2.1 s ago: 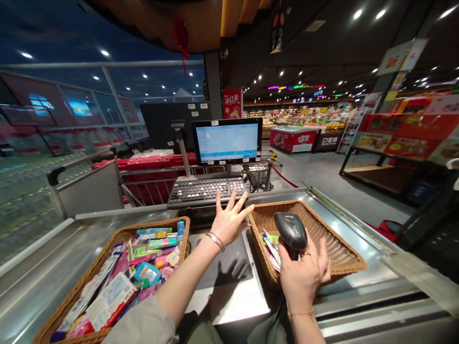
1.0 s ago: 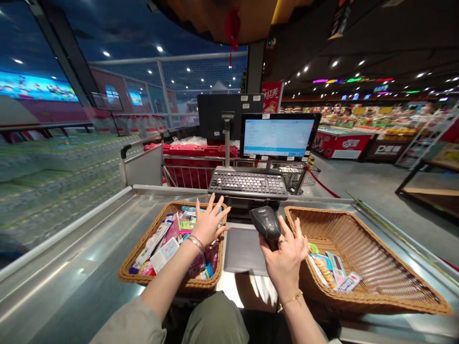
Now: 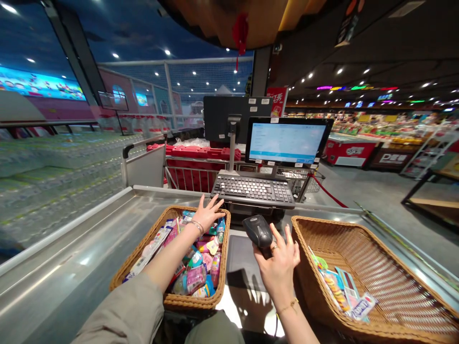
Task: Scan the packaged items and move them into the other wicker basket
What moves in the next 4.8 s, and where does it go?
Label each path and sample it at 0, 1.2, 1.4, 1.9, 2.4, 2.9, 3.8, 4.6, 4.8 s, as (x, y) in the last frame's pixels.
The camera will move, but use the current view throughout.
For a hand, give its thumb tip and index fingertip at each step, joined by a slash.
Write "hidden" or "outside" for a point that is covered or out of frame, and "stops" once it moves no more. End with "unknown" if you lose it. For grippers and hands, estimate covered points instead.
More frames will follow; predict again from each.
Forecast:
black handheld barcode scanner: (258, 232) (258, 235) (258, 236) (257, 235) (263, 237) (262, 237) (260, 239) stops
small blue bottle-shaped package: (221, 227) (211, 235) (210, 236) (213, 238) (216, 240) (206, 233) (215, 220) (238, 214) (239, 214)
left hand: (213, 220)/(226, 215) (197, 234)/(205, 227) (193, 241)/(203, 230) (212, 222)/(200, 232) (217, 229)/(207, 235) (203, 246)/(202, 240) (207, 223)/(207, 216) (226, 218)/(227, 214) (226, 217)/(228, 213)
right hand: (258, 245)/(261, 240) (259, 248)/(261, 243) (258, 248)/(261, 244) (256, 249)/(260, 245) (264, 251)/(266, 245) (264, 252)/(266, 248) (261, 254)/(263, 248) (265, 258)/(265, 249) (265, 259)/(264, 251)

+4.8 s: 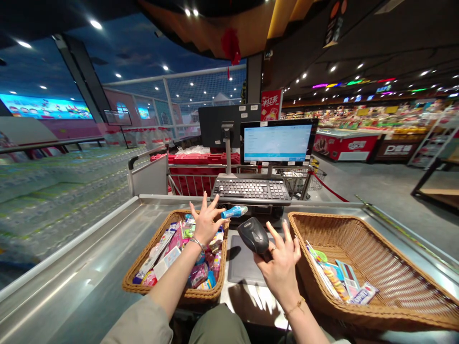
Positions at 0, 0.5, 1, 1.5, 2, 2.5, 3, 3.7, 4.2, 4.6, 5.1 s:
black handheld barcode scanner: (254, 236) (254, 237) (253, 237) (253, 238) (265, 236) (289, 236) (315, 235) (355, 240) (381, 245) (373, 244) (332, 235)
small blue bottle-shaped package: (235, 212) (235, 211) (236, 211) (237, 210) (247, 209) (265, 209) (283, 211) (298, 216) (314, 224) (311, 247) (311, 247)
left hand: (224, 216)/(225, 213) (226, 216)/(226, 212) (226, 216)/(227, 211) (229, 215)/(229, 209) (240, 215)/(240, 208) (259, 215)/(258, 207) (278, 215)/(277, 208) (292, 218)/(294, 210) (306, 218)/(309, 202) (294, 215)/(293, 200) (272, 220)/(267, 202)
right hand: (259, 251)/(258, 244) (260, 251)/(258, 244) (261, 251)/(258, 242) (262, 253)/(257, 241) (275, 251)/(270, 241) (296, 250)/(294, 237) (316, 251)/(319, 242) (347, 252)/(359, 245) (369, 255)/(385, 252) (362, 254)/(379, 250) (327, 247)/(335, 243)

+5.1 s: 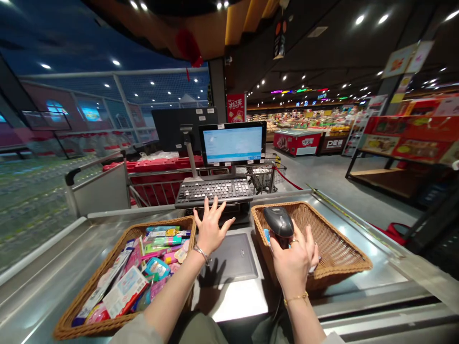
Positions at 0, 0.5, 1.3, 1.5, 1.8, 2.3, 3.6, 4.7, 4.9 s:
black handheld barcode scanner: (278, 223) (241, 227) (211, 236) (211, 236) (209, 237) (208, 238) (220, 235) (216, 238) (216, 238)
flat white and red box: (125, 292) (125, 292) (125, 292) (125, 292) (125, 292) (126, 292) (158, 240) (186, 220) (187, 218)
left hand: (231, 219)/(227, 203) (208, 231)/(201, 213) (164, 250)/(160, 233) (150, 255)/(146, 237) (133, 275)/(135, 254) (135, 309)/(130, 278) (167, 248)/(159, 227) (190, 229)/(185, 207) (191, 228)/(186, 205)
right hand: (274, 234)/(281, 228) (239, 239)/(245, 229) (210, 249)/(215, 245) (210, 249)/(214, 245) (208, 251)/(212, 247) (207, 252)/(211, 247) (220, 248)/(224, 242) (219, 251)/(220, 244) (219, 251)/(219, 244)

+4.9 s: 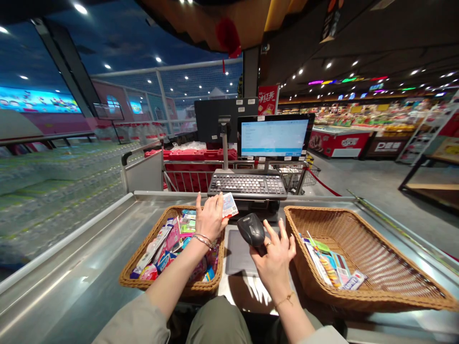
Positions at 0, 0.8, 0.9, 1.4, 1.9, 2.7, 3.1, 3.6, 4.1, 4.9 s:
black handheld barcode scanner: (252, 230) (251, 231) (252, 231) (257, 229) (281, 227) (335, 232) (358, 235) (382, 241) (381, 238) (303, 227)
flat white and red box: (227, 205) (230, 203) (230, 203) (233, 204) (247, 203) (280, 206) (293, 213) (315, 224) (340, 260) (340, 260)
left hand: (226, 216)/(223, 193) (229, 213)/(225, 192) (230, 213)/(225, 191) (232, 213)/(228, 190) (246, 212)/(244, 190) (281, 216)/(281, 192) (295, 222)/(301, 198) (319, 231)/(334, 209) (312, 225)/(319, 203) (261, 239)/(256, 209)
right hand: (255, 243)/(255, 236) (256, 245)/(255, 237) (257, 244)/(256, 237) (259, 244)/(260, 236) (283, 241)/(286, 233) (330, 243)/(338, 238) (351, 245)/(364, 241) (371, 248)/(384, 249) (368, 246)/(379, 248) (297, 238)/(311, 228)

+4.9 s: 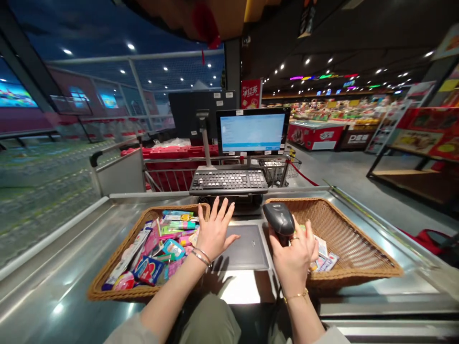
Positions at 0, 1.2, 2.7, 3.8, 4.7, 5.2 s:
black handheld barcode scanner: (279, 219) (245, 224) (247, 225) (244, 226) (237, 230) (235, 230)
small pink and blue package: (174, 269) (174, 269) (187, 249) (204, 217) (211, 210) (212, 209)
left hand: (241, 235)/(235, 205) (166, 270)/(172, 249) (181, 257)/(183, 244) (199, 227)/(199, 216) (207, 219)/(207, 207) (208, 220)/(207, 207)
right hand: (274, 230)/(286, 219) (240, 237)/(249, 228) (244, 237)/(252, 228) (243, 239)/(247, 234) (239, 244)/(241, 235) (239, 244)/(240, 235)

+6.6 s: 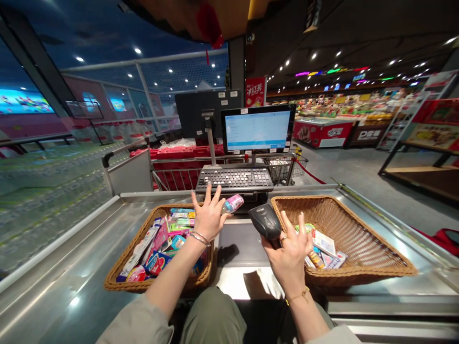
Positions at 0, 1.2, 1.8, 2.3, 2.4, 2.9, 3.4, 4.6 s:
black handheld barcode scanner: (265, 222) (333, 223) (357, 227) (327, 221) (317, 219) (274, 219) (251, 221) (238, 223)
small pink and blue package: (233, 204) (278, 211) (298, 237) (298, 237) (298, 237) hidden hidden hidden
left hand: (230, 213)/(227, 201) (274, 215)/(277, 202) (296, 211)/(300, 195) (278, 222)/(272, 197) (272, 223)/(265, 198) (239, 229)/(231, 204) (202, 235)/(198, 214) (188, 265)/(194, 257)
right hand: (267, 235)/(270, 228) (323, 232)/(336, 228) (342, 232)/(361, 233) (315, 230)/(332, 225) (307, 230)/(324, 223) (270, 231)/(280, 220) (247, 233)/(254, 226) (233, 235)/(241, 228)

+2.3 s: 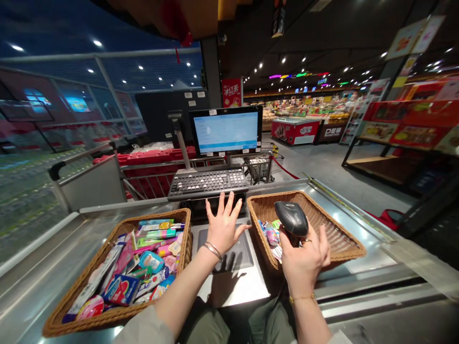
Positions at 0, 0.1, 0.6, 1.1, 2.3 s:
black handheld barcode scanner: (291, 219) (283, 218) (243, 223) (222, 227) (209, 231)
left hand: (249, 225)/(242, 200) (243, 227)/(236, 202) (210, 238)/(201, 212) (172, 249)/(167, 226) (158, 285)/(165, 274)
right hand: (281, 229)/(296, 223) (274, 230)/(289, 221) (240, 236)/(249, 223) (218, 242)/(226, 233) (204, 245)/(212, 236)

